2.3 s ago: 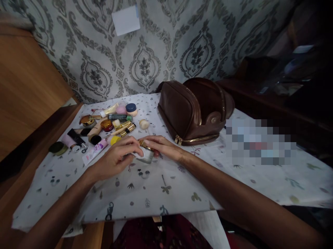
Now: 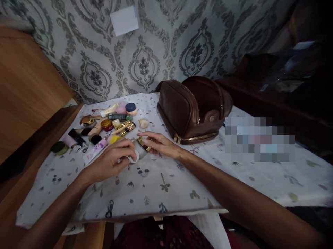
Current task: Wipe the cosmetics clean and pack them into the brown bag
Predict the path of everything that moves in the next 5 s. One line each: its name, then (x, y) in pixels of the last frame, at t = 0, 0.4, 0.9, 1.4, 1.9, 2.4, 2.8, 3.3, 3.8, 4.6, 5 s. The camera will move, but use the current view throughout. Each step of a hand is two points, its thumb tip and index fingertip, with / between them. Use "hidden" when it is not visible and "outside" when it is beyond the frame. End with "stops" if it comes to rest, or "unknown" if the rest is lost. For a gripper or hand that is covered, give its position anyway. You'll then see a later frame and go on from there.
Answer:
frosted glass jar with gold lid: (141, 147) (140, 150) (143, 148) (148, 149) (148, 151) (146, 153) (145, 152) (144, 150) (147, 150) (144, 147) (147, 150)
white wipe: (133, 157) (139, 149) (138, 151) (140, 161) (141, 160) (141, 153) (140, 149) (138, 156) (140, 160) (140, 154) (140, 158)
left hand: (128, 156)/(134, 163) (133, 149)/(143, 153) (133, 150)/(142, 153) (132, 159)/(141, 166) (133, 157)/(142, 164) (136, 153)/(144, 157) (137, 150)/(145, 153) (133, 156)/(142, 159) (133, 158)/(142, 163) (136, 153)/(145, 155) (135, 156)/(144, 161)
right hand: (140, 141)/(136, 136) (142, 144)/(136, 135) (141, 143)/(137, 139) (141, 139)/(140, 146) (141, 140)/(139, 145) (142, 142)/(139, 147) (142, 142)/(137, 144) (141, 143)/(135, 140) (140, 141)/(145, 146) (141, 140)/(140, 141) (141, 140)/(143, 145)

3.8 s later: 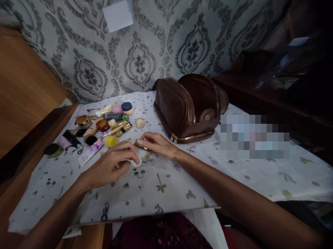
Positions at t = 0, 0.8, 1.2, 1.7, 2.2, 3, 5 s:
white wipe: (135, 161) (135, 155) (135, 159) (136, 152) (135, 149) (141, 161) (133, 142)
left hand: (128, 160)/(137, 165) (131, 155)/(140, 156) (130, 158)/(139, 162) (133, 152)/(143, 155) (133, 150)/(142, 150) (135, 160)/(146, 165) (126, 146)/(134, 145)
right hand: (135, 142)/(140, 146) (136, 140)/(136, 141) (136, 140)/(139, 146) (137, 140)/(134, 144) (138, 142)/(133, 144) (136, 141)/(135, 144) (140, 133)/(144, 146)

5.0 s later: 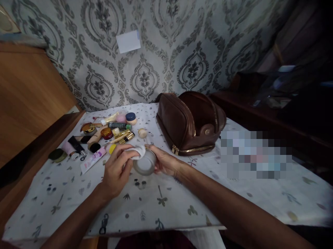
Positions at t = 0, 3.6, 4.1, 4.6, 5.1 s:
frosted glass jar with gold lid: (145, 161) (252, 84) hidden hidden hidden
white wipe: (137, 151) (140, 160) (136, 160) (125, 162) (113, 165)
left hand: (130, 155)/(138, 154) (144, 151)/(140, 147) (139, 148)/(141, 147) (132, 148)/(134, 143) (86, 124)/(93, 120)
right hand: (143, 143)/(146, 156) (285, 27)/(256, 64) unknown

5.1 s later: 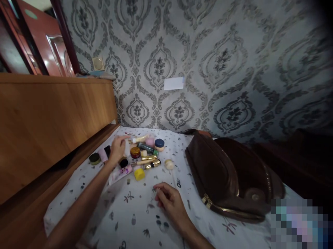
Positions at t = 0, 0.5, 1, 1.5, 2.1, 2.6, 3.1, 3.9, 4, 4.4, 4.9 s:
white wipe: (142, 192) (142, 192) (152, 197) (163, 202) (146, 187) (146, 185) (152, 186) (165, 196) (163, 191) (147, 187) (151, 193)
rounded gray jar with gold lid: (121, 143) (121, 143) (163, 193) (163, 199) (159, 198) (160, 196) (160, 197) (164, 202) (161, 202) (164, 191) (167, 191)
left hand: (126, 142)/(130, 139) (128, 142)/(124, 139) (163, 191)/(165, 181) (159, 200)/(171, 201) (149, 187)/(154, 182) (149, 189)/(154, 182) (150, 192)/(160, 187) (158, 199)/(171, 194) (157, 192)/(167, 187) (151, 191)/(156, 186) (154, 197)/(158, 194)
right hand: (155, 188)/(154, 191) (155, 189)/(152, 191) (156, 206)/(162, 178) (156, 208)/(159, 188) (155, 212)/(158, 187) (154, 209)/(158, 186) (154, 210)/(159, 187) (155, 210)/(158, 188) (155, 212)/(157, 191) (158, 203)/(163, 185) (160, 201)/(166, 184)

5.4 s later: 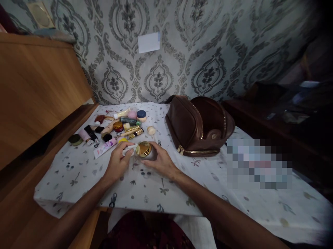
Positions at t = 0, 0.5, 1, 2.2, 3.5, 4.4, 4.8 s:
white wipe: (131, 149) (143, 153) (139, 146) (133, 144) (145, 151) (148, 151) (145, 151)
rounded gray jar with gold lid: (147, 151) (150, 148) (147, 153) (149, 152) (155, 148) (153, 153) (153, 153)
left hand: (132, 149)/(135, 145) (140, 158)/(148, 153) (138, 146)/(141, 143) (132, 142)/(134, 137) (145, 150)/(149, 151) (146, 150)/(151, 153) (145, 149)/(149, 150)
right hand: (140, 161)/(144, 145) (144, 155)/(147, 145) (143, 162)/(144, 147) (148, 148)/(151, 146) (156, 139)/(148, 140) (151, 142)/(149, 150) (154, 145)/(147, 143)

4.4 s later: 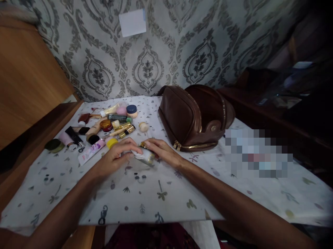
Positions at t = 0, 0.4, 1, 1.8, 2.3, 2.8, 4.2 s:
white wipe: (139, 154) (136, 153) (134, 147) (134, 147) (133, 158) (131, 151) (129, 157)
rounded gray jar with gold lid: (147, 154) (146, 154) (141, 156) (142, 158) (142, 153) (140, 157) (137, 153)
left hand: (137, 153)/(144, 154) (135, 152)/(141, 151) (135, 146)/(140, 145) (134, 147)/(138, 143) (134, 157)/(139, 158) (133, 149)/(136, 147) (129, 156)/(135, 156)
right hand: (143, 141)/(141, 150) (146, 145)/(138, 143) (139, 139)/(144, 155) (142, 148)/(136, 146) (141, 144)/(139, 149) (142, 152)/(136, 143) (143, 158)/(137, 144)

